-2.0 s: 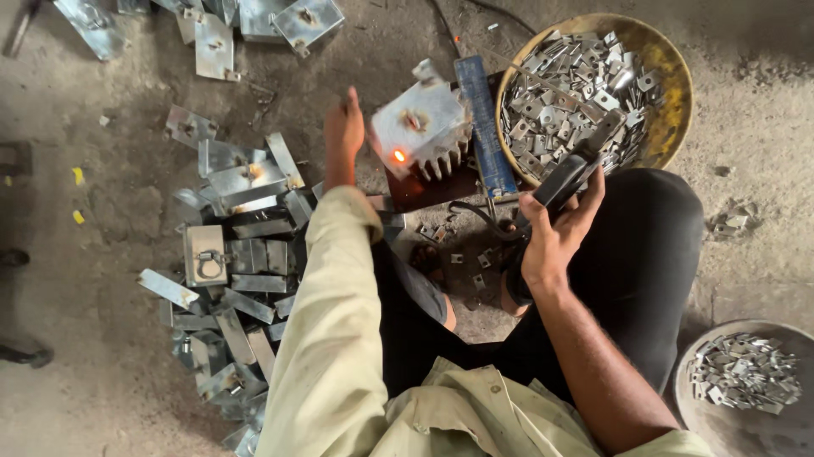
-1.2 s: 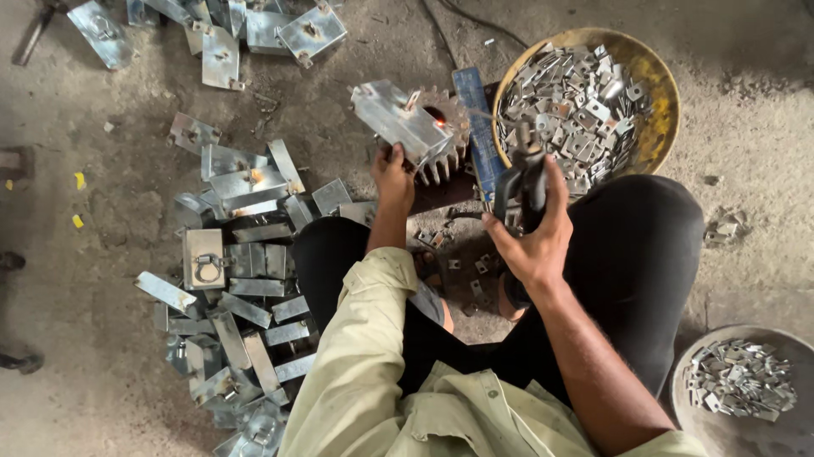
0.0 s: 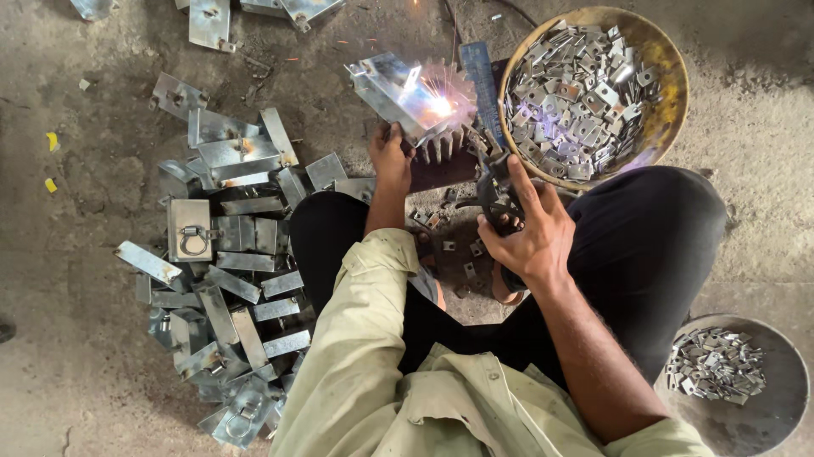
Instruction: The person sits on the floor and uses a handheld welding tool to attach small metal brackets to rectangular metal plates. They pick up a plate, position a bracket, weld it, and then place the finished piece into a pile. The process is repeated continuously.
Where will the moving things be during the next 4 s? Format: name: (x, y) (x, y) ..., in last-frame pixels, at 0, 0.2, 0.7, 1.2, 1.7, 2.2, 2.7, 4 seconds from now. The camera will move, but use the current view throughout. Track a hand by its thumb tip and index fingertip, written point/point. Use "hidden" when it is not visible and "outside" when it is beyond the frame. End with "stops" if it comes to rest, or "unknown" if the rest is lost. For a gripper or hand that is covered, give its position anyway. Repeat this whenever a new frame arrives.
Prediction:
black welding electrode holder: (500, 188) (501, 190) (500, 192) (507, 185) (554, 168) (580, 153) (575, 165) (548, 146)
rectangular metal box plate: (401, 96) (399, 97) (396, 96) (398, 93) (397, 98) (405, 96) outside hidden
left hand: (396, 125)/(393, 119) (397, 126)/(395, 120) (398, 127)/(398, 126) (396, 126)/(393, 120) (395, 126)/(397, 125) (418, 117)/(416, 107) outside (247, 331)/(237, 350)
right hand: (486, 222)/(516, 155) (486, 220)/(519, 155) (486, 220)/(516, 156) (491, 217)/(523, 153) (515, 194)/(583, 148) (532, 183)/(615, 134) (539, 195)/(606, 135) (519, 176)/(566, 124)

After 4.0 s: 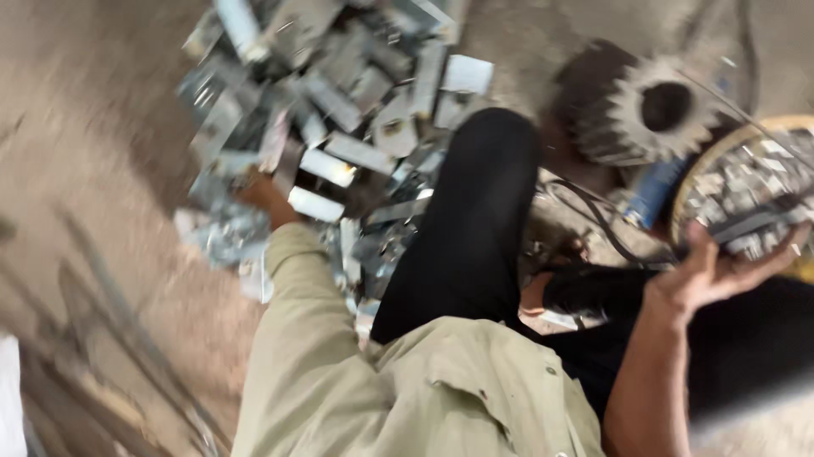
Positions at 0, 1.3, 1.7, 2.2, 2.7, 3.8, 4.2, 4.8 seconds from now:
black welding electrode holder: (753, 228) outside outside outside outside (731, 241) (700, 253) (689, 240)
rectangular metal box plate: (233, 171) (635, 81) (683, 84) (665, 94) stops
left hand: (260, 157)/(236, 168) (583, 46)/(601, 49) (653, 93)/(642, 84) (679, 165)/(704, 147) (719, 166)/(740, 159) (583, 104)/(576, 113) (584, 99)/(575, 100) (583, 103)/(572, 101)
right hand: (693, 231)/(790, 224) outside outside outside outside (666, 244)/(789, 236) (644, 254)/(757, 243) (632, 243)/(742, 231)

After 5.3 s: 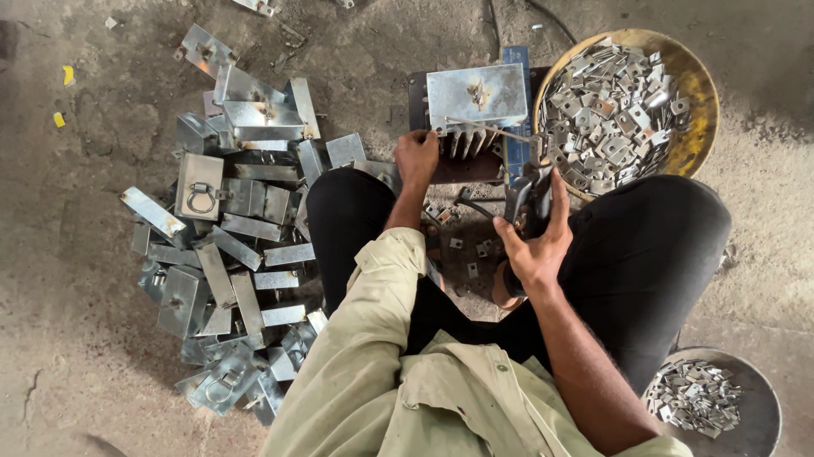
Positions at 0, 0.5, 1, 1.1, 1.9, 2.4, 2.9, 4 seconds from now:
black welding electrode holder: (532, 197) (545, 192) (517, 197) (517, 198) (563, 185) (576, 189) (564, 213) (607, 183)
left hand: (432, 130)/(428, 132) (429, 138)/(427, 135) (430, 137)/(424, 131) (430, 137)/(422, 131) (427, 122)/(415, 127) outside/(494, 449) outside (444, 58)/(437, 65)
right hand: (498, 220)/(554, 169) (515, 213)/(567, 166) (493, 223)/(542, 169) (491, 224)/(539, 169) (521, 206)/(601, 173) (536, 205)/(613, 177) (531, 225)/(603, 192) (564, 203)/(643, 174)

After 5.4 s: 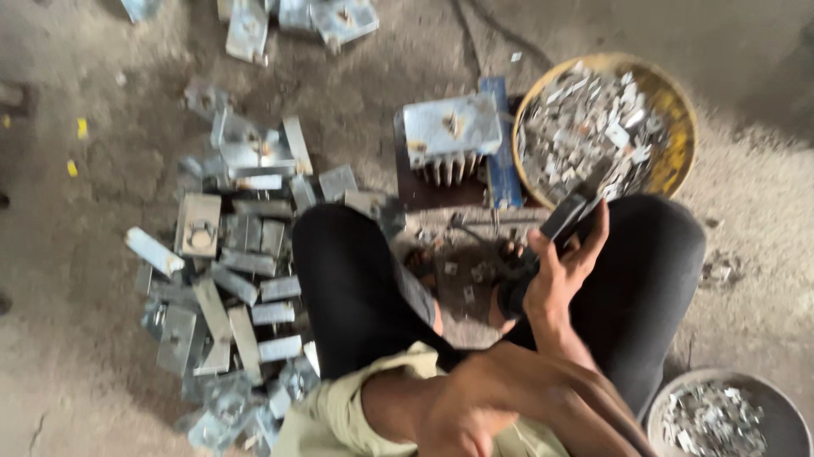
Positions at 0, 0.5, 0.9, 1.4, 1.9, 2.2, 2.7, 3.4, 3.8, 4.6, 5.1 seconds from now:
black welding electrode holder: (571, 213) (564, 209) (570, 192) (574, 194) (578, 197) (579, 199) (560, 177) (520, 194) (516, 193) (517, 195) (546, 185)
rectangular metal box plate: (452, 127) (452, 127) (452, 127) (452, 127) (452, 122) (440, 137) (426, 114) (428, 106) stops
small metal bracket with hole: (417, 159) (417, 159) (417, 159) (417, 159) (460, 168) (468, 179) (465, 133) (469, 128) hidden hidden hidden
left hand: outside/(611, 426) outside outside/(604, 371) (391, 88)/(379, 71) (396, 114)/(401, 123) (408, 143)/(419, 149) (406, 134)/(413, 130) (409, 123)/(417, 125) stops
right hand: (532, 237)/(600, 201) (527, 235)/(595, 197) (539, 215)/(603, 181) (539, 212)/(606, 180) (544, 209)/(611, 182) (541, 213)/(612, 183) (524, 214)/(591, 159) (499, 222)/(540, 163) (496, 225)/(536, 165) (500, 224)/(537, 163) (513, 211)/(575, 163)

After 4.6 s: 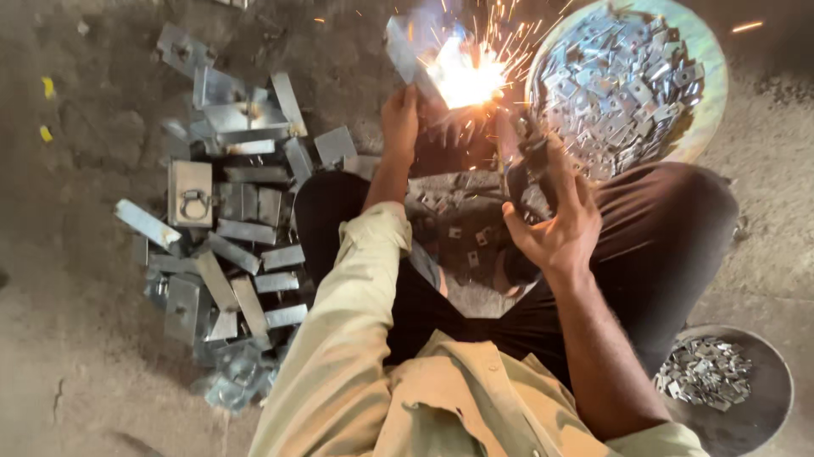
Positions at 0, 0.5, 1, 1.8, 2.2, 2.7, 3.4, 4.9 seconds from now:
black welding electrode holder: (532, 175) (567, 167) (633, 173) (714, 165) (724, 158) (682, 173) (565, 177) (523, 187)
rectangular metal box plate: (426, 63) (426, 59) (427, 61) (472, 72) stops
small metal bracket with hole: hidden hidden hidden hidden hidden (493, 126) (424, 113) (433, 112)
left hand: (410, 87)/(420, 97) (412, 81)/(418, 90) (425, 87)/(422, 87) (548, 126)/(545, 130) (557, 109)/(563, 87) (505, 129)/(495, 116) (424, 116)/(425, 122) (429, 115)/(428, 118)
right hand: (511, 206)/(557, 141) (528, 193)/(603, 144) (580, 189)/(693, 159) (657, 178)/(769, 160) (664, 174)/(769, 154) (632, 190)/(733, 161) (520, 198)/(609, 155) (491, 211)/(550, 154)

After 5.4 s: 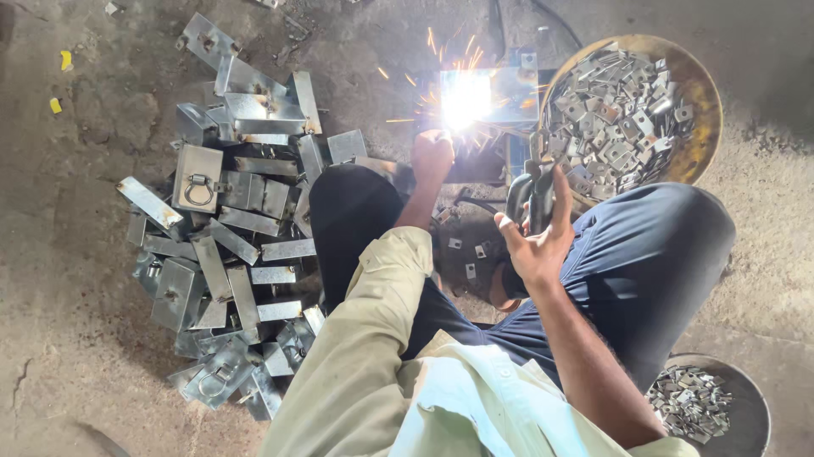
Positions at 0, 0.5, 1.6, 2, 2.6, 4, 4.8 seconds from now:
black welding electrode holder: (532, 197) (545, 197) (579, 189) (590, 193) (596, 187) (526, 189) (538, 190)
rectangular metal box plate: (490, 96) (490, 96) (490, 96) (487, 102) (459, 111) (440, 71) (438, 76)
small metal bracket with hole: (528, 61) (528, 61) (528, 61) (521, 65) (424, 71) hidden hidden
small metal bracket with hole: hidden hidden (450, 128) (445, 134) (492, 148) hidden hidden
left hand: (445, 135)/(451, 144) (444, 136)/(441, 139) (444, 130)/(445, 139) (443, 82)/(423, 62) (426, 127)/(440, 131) (428, 111)/(424, 107) (429, 116)/(429, 114)
right hand: (502, 217)/(559, 169) (513, 215)/(567, 167) (543, 201)/(617, 174) (551, 203)/(624, 180) (558, 199)/(632, 177) (503, 210)/(550, 156) (508, 213)/(561, 159)

